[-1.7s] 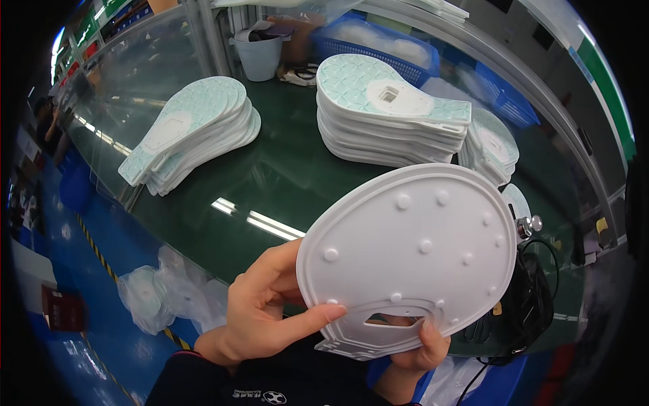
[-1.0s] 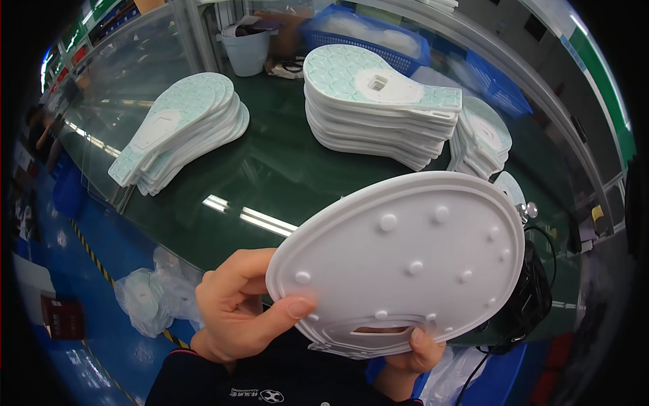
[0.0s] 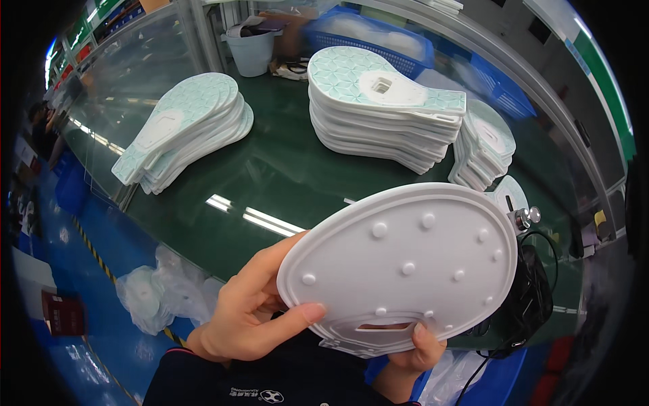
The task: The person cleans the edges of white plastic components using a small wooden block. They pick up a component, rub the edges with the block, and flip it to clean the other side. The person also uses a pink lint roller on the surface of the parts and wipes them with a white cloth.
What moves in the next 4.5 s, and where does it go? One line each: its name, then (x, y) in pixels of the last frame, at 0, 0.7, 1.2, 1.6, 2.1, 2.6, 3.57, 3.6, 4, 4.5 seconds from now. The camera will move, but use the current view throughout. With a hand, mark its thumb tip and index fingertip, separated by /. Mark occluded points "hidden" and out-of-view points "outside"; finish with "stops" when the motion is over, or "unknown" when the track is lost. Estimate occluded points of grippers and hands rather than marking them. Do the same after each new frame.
white paddle-shaped component with teal pattern: (400, 274) (388, 274) (391, 276) (386, 265) (444, 221) (468, 234) (399, 310) (399, 313) (394, 323) (377, 312)
left hand: (318, 316)/(308, 234) (273, 293)/(288, 242) (254, 282)/(286, 238) (240, 235)/(271, 211) (327, 342)/(376, 307) (304, 384)/(388, 323) (369, 310)/(367, 294) (369, 316)/(368, 301) (362, 338)/(361, 325) (339, 328)/(352, 315)
right hand: (419, 333)/(425, 289) (407, 337)/(416, 288) (398, 348)/(414, 295) (387, 363)/(407, 290) (544, 255)/(504, 185) (577, 218)/(505, 153) (417, 317)/(419, 294) (421, 313)/(422, 296) (417, 321)/(421, 322) (435, 300)/(419, 320)

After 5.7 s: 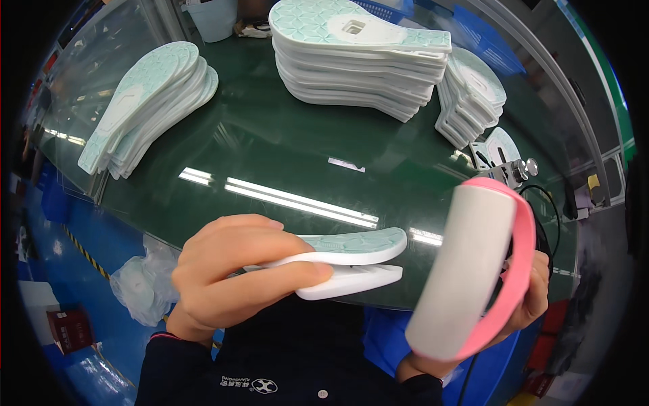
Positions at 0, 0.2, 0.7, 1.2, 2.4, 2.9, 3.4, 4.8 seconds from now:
white paddle-shaped component with teal pattern: (340, 260) (336, 259) (345, 262) (357, 249) (377, 277) (373, 271) (376, 276) (382, 276)
pink lint roller: (482, 269) (428, 285) (446, 193) (433, 192) stops
small tan block with lettering: hidden hidden hidden (471, 239) (472, 256) (434, 309) (433, 330) (428, 326)
left hand: (305, 274)/(319, 262) (317, 274)/(336, 259) (308, 279)/(320, 266) (309, 265)/(313, 250) (365, 301)/(376, 282) (354, 297)/(370, 282) (353, 305)/(378, 290) (362, 306)/(375, 292)
right hand: (492, 284)/(506, 262) (440, 310)/(450, 285) (460, 217)/(467, 202) (469, 245)/(484, 241) (476, 260)/(524, 238) (408, 320)/(437, 282) (389, 327)/(425, 307) (389, 322)/(420, 306)

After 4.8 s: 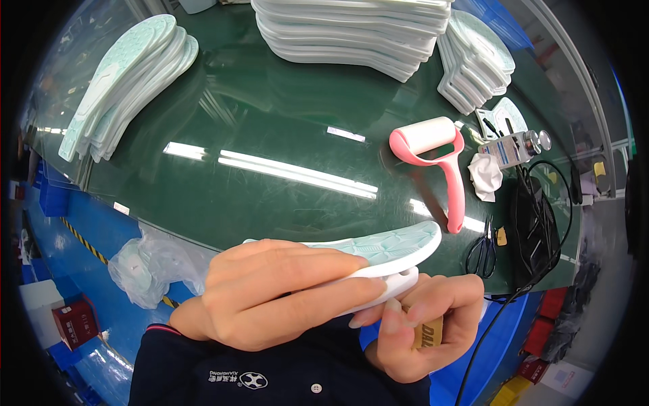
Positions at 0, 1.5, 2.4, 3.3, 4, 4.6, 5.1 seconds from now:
white paddle-shaped component with teal pattern: (369, 260) (371, 260) (364, 253) (362, 248) (363, 248) (368, 253) (377, 267)
small tan block with lettering: (427, 330) (432, 328) (427, 323) (422, 328) (426, 333) (429, 335) (438, 348)
left hand: (345, 297)/(360, 281) (353, 301)/(366, 284) (345, 297)/(361, 281) (352, 301)/(366, 283) (354, 306)/(370, 287) (356, 302)/(369, 286) (363, 319)/(376, 300)
right hand: (377, 320)/(418, 301) (381, 329)/(416, 305) (367, 323)/(412, 298) (363, 322)/(408, 309) (365, 327)/(414, 310) (373, 334)/(416, 321) (402, 340)/(445, 327)

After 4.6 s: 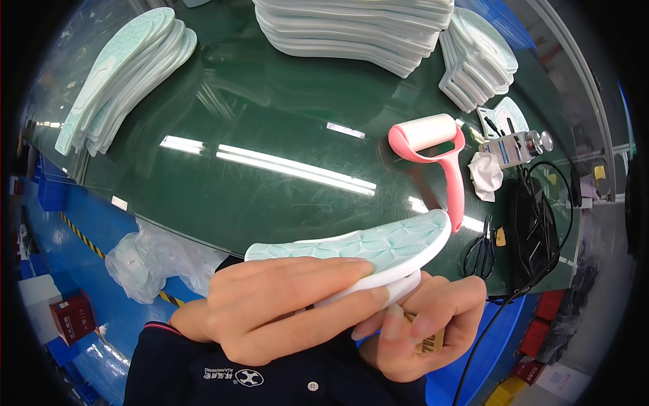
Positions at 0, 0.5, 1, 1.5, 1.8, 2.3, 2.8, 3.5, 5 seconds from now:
white paddle-shaped component with teal pattern: (365, 252) (375, 267) (375, 263) (370, 253) (372, 250) (370, 248) (372, 244) (318, 219) (274, 162)
small tan block with lettering: (427, 339) (435, 352) (435, 349) (431, 341) (432, 337) (432, 335) (436, 324) (455, 306) (468, 258)
left hand: (351, 302)/(366, 286) (358, 320)/(372, 301) (366, 308)/(379, 303) (369, 310)/(383, 295) (376, 307)/(390, 285) (368, 304)/(379, 283) (367, 291)/(379, 277) (342, 305)/(338, 282) (317, 244)/(314, 218)
right hand: (369, 337)/(413, 324) (398, 344)/(443, 331) (369, 340)/(416, 340) (382, 352)/(426, 332) (380, 326)/(424, 316) (370, 324)/(417, 316) (396, 308)/(437, 300) (439, 296)/(469, 276) (453, 243)/(479, 226)

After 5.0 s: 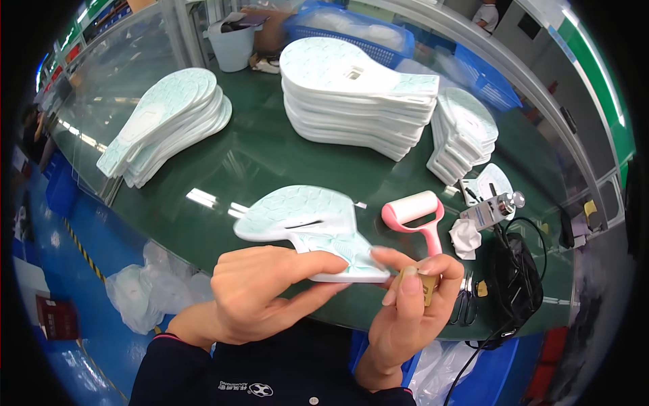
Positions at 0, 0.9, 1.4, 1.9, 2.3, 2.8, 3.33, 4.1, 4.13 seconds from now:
white paddle-shaped component with teal pattern: (309, 229) (318, 245) (318, 246) (319, 245) (319, 245) (321, 245) (320, 245) (328, 247) (328, 247)
small tan block with lettering: (424, 287) (388, 327) (385, 330) (383, 330) (387, 326) (387, 327) (385, 326) (399, 329) (398, 329)
left hand: (330, 279)/(332, 260) (336, 313)/(342, 286) (341, 314)/(342, 289) (341, 312)/(344, 291) (339, 311)/(343, 291) (337, 307)/(344, 290) (337, 306)/(343, 289) (332, 315)/(344, 292) (332, 315)/(343, 291)
right hand: (412, 277)/(431, 268) (349, 319)/(391, 305) (344, 312)/(379, 309) (343, 310)/(381, 306) (346, 307)/(378, 306) (345, 309)/(376, 305) (343, 307)/(374, 304) (362, 313)/(396, 303) (360, 313)/(393, 303)

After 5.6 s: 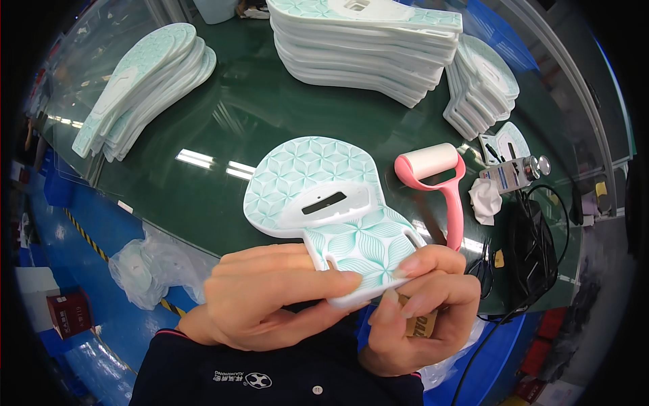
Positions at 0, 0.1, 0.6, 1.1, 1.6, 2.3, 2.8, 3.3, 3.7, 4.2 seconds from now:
small tan block with lettering: (419, 322) (413, 323) (419, 325) (424, 320) (424, 321) (416, 324) (423, 324) (426, 323) (422, 340) (419, 339)
left hand: (340, 298)/(344, 275) (340, 298)/(344, 275) (344, 301)/(348, 278) (346, 299)/(350, 276) (350, 297)/(355, 276) (345, 302)/(349, 281) (346, 304)/(351, 285) (344, 306)/(350, 280) (350, 325)/(365, 267) (352, 327)/(370, 273)
right hand: (366, 297)/(402, 294) (364, 295)/(401, 293) (368, 301)/(402, 299) (372, 300)/(404, 296) (372, 299)/(407, 293) (369, 301)/(401, 301) (369, 306)/(401, 303) (374, 302)/(413, 296) (369, 321)/(409, 320) (364, 316)/(408, 316)

